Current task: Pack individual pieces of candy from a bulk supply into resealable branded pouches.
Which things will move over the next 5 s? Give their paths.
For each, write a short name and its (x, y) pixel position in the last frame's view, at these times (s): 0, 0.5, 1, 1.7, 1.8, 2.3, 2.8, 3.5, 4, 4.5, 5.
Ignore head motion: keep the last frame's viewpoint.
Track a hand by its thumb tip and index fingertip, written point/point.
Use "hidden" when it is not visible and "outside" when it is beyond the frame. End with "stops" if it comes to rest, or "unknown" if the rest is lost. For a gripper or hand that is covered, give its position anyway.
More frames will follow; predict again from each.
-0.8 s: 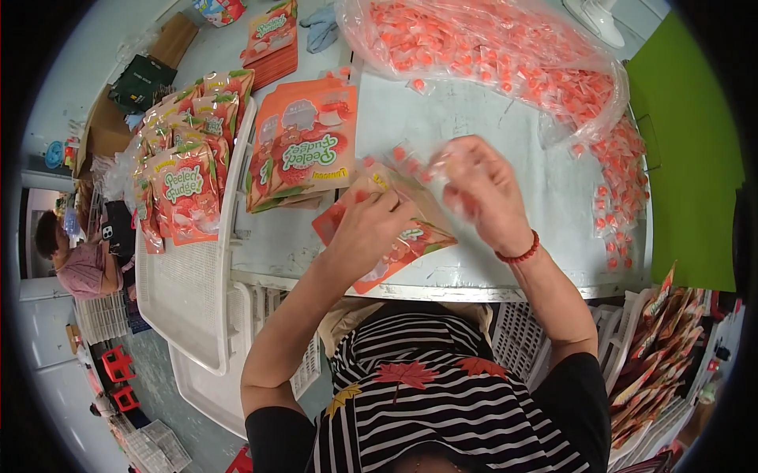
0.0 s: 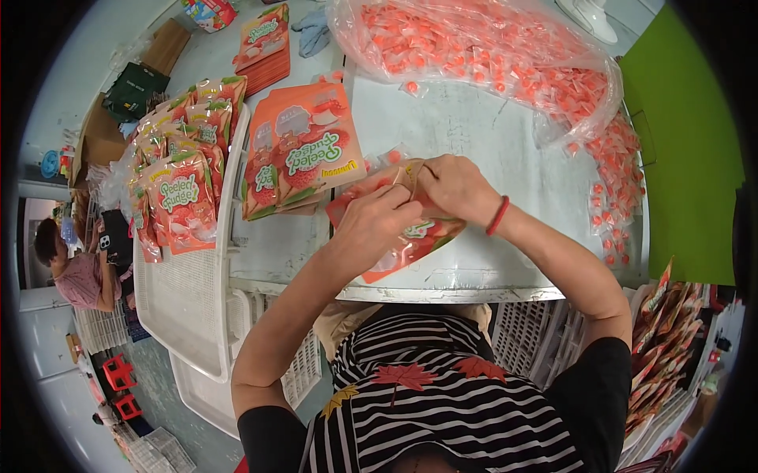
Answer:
orange Peeled Fudge pouch: (398, 222) (384, 207) (396, 224) (332, 221) (335, 221) (342, 205) (341, 210) (269, 203) (256, 213) (253, 216) (328, 210)
left hand: (410, 223)/(410, 217) (387, 213)/(382, 198) (375, 248)/(364, 238) (319, 250)/(327, 236) (333, 249)/(337, 239) (355, 220)/(360, 212) (360, 216)/(362, 208) (271, 239)/(259, 228) (256, 247)/(244, 238) (256, 246)/(244, 242) (323, 235)/(310, 229)
right hand: (414, 176)/(419, 178) (429, 255)/(424, 213) (453, 236)/(452, 218) (373, 210)/(373, 182) (381, 205)/(381, 189) (399, 105)/(392, 110) (375, 159)/(381, 164) (401, 134)/(399, 125) (364, 194)/(376, 154) (333, 181)/(331, 150) (418, 151)/(422, 154)

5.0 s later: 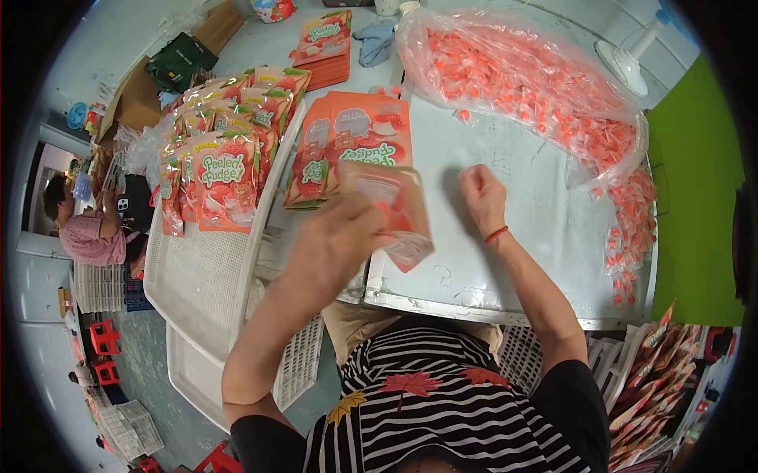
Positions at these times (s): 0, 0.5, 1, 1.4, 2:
orange Peeled Fudge pouch: (388, 213) (435, 211) (428, 221) (418, 227) (407, 245)
left hand: (378, 236)/(370, 228) (441, 224)/(441, 209) (403, 222)/(366, 142) (401, 210)/(410, 201) (379, 212)/(392, 202)
right hand: (462, 175)/(465, 178) (457, 150)/(445, 146) (460, 238)/(471, 225) (455, 274)/(466, 246) (446, 235)/(448, 214)

